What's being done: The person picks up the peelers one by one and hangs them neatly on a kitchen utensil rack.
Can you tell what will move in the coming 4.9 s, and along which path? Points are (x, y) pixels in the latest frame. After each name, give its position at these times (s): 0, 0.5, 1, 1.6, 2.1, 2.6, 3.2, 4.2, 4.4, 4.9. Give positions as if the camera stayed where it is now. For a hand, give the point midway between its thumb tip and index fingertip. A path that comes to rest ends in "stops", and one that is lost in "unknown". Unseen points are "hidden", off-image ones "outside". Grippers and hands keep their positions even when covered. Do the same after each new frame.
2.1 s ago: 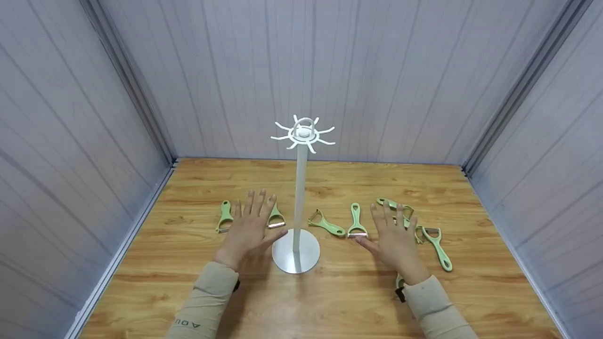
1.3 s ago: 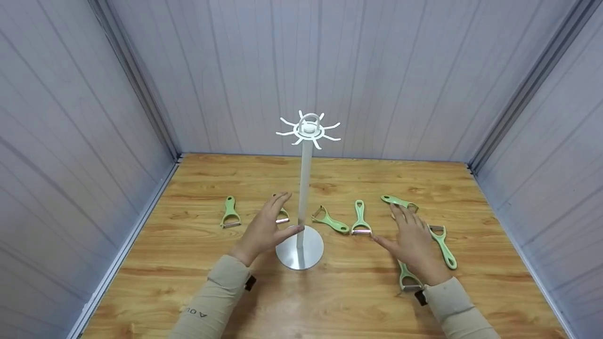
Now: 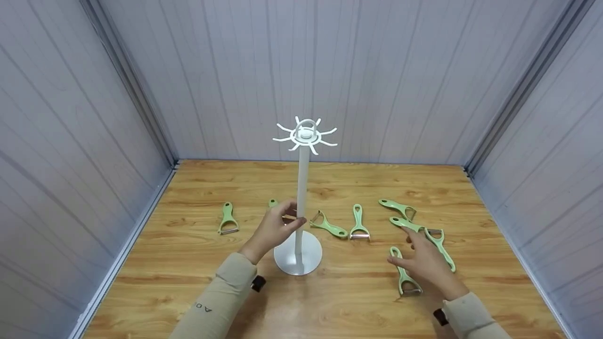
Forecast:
light green Y-shaped peeler: (403, 274) (403, 274) (401, 271) (400, 271) (399, 266) (395, 256) (386, 243) (377, 224) (372, 223) (362, 218)
right hand: (392, 240) (392, 250) (393, 260) (395, 265) (395, 262) (387, 251) (382, 240) (372, 221) (368, 220) (357, 216)

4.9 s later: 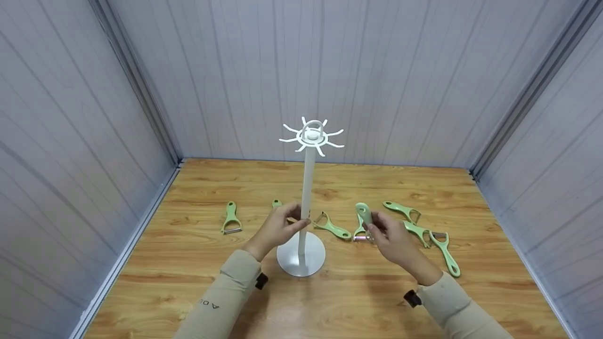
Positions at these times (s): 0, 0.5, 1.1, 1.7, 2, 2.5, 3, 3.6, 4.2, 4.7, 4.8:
light green Y-shaped peeler: (367, 220) (357, 214) (349, 205) (342, 196) (339, 192) (333, 182) (326, 176) (319, 179) (309, 181) stops
right hand: (361, 218) (351, 214) (342, 205) (334, 195) (331, 190) (327, 179) (321, 171) (314, 176) (303, 181) (320, 177) (325, 177)

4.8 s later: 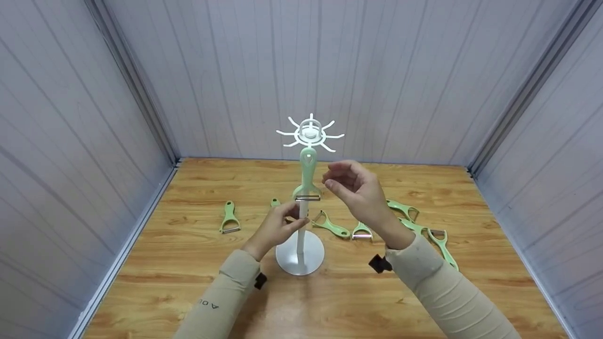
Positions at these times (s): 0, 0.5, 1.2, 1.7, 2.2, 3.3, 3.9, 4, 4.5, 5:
right hand: (324, 175) (345, 173) (361, 174) (371, 181) (383, 187) (403, 205) (404, 211) (404, 211) (403, 218) (404, 221)

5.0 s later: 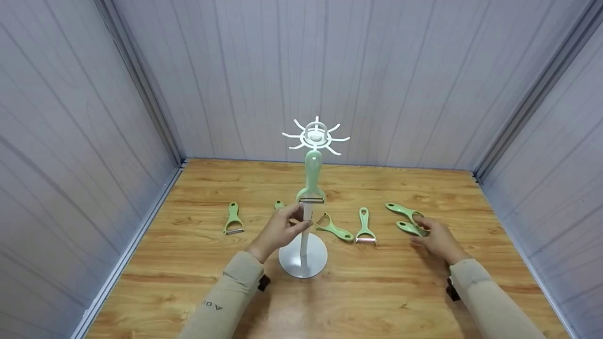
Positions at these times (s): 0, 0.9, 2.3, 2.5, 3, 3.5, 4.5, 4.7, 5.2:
light green Y-shaped peeler: (416, 231) (415, 234) (411, 228) (410, 226) (408, 222) (401, 216) (387, 213) (384, 213) (379, 213)
right hand: (408, 225) (409, 232) (404, 224) (403, 222) (400, 217) (394, 212) (380, 209) (378, 209) (371, 209)

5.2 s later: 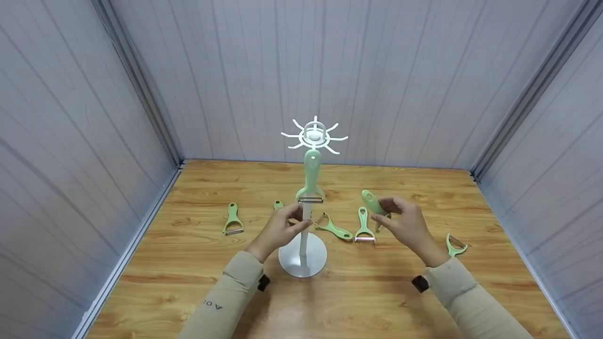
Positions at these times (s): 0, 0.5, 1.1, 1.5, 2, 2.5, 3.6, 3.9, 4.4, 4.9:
light green Y-shaped peeler: (378, 209) (372, 209) (367, 207) (365, 202) (362, 195) (357, 185) (341, 173) (337, 174) stops
right hand: (370, 208) (366, 208) (360, 207) (358, 202) (354, 194) (350, 184) (334, 171) (330, 172) (330, 172) (343, 174)

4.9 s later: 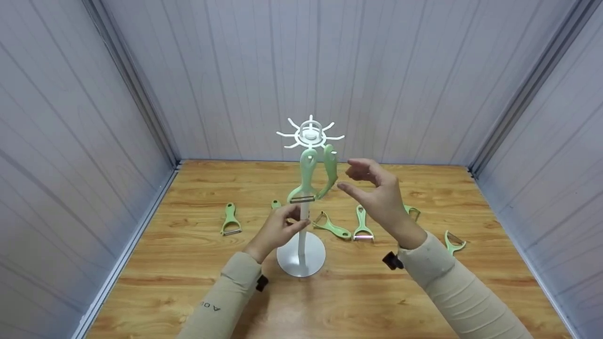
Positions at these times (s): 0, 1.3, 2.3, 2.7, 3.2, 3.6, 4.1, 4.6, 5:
right hand: (340, 173) (372, 180) (391, 183) (394, 187) (396, 191) (397, 194) (398, 198) stops

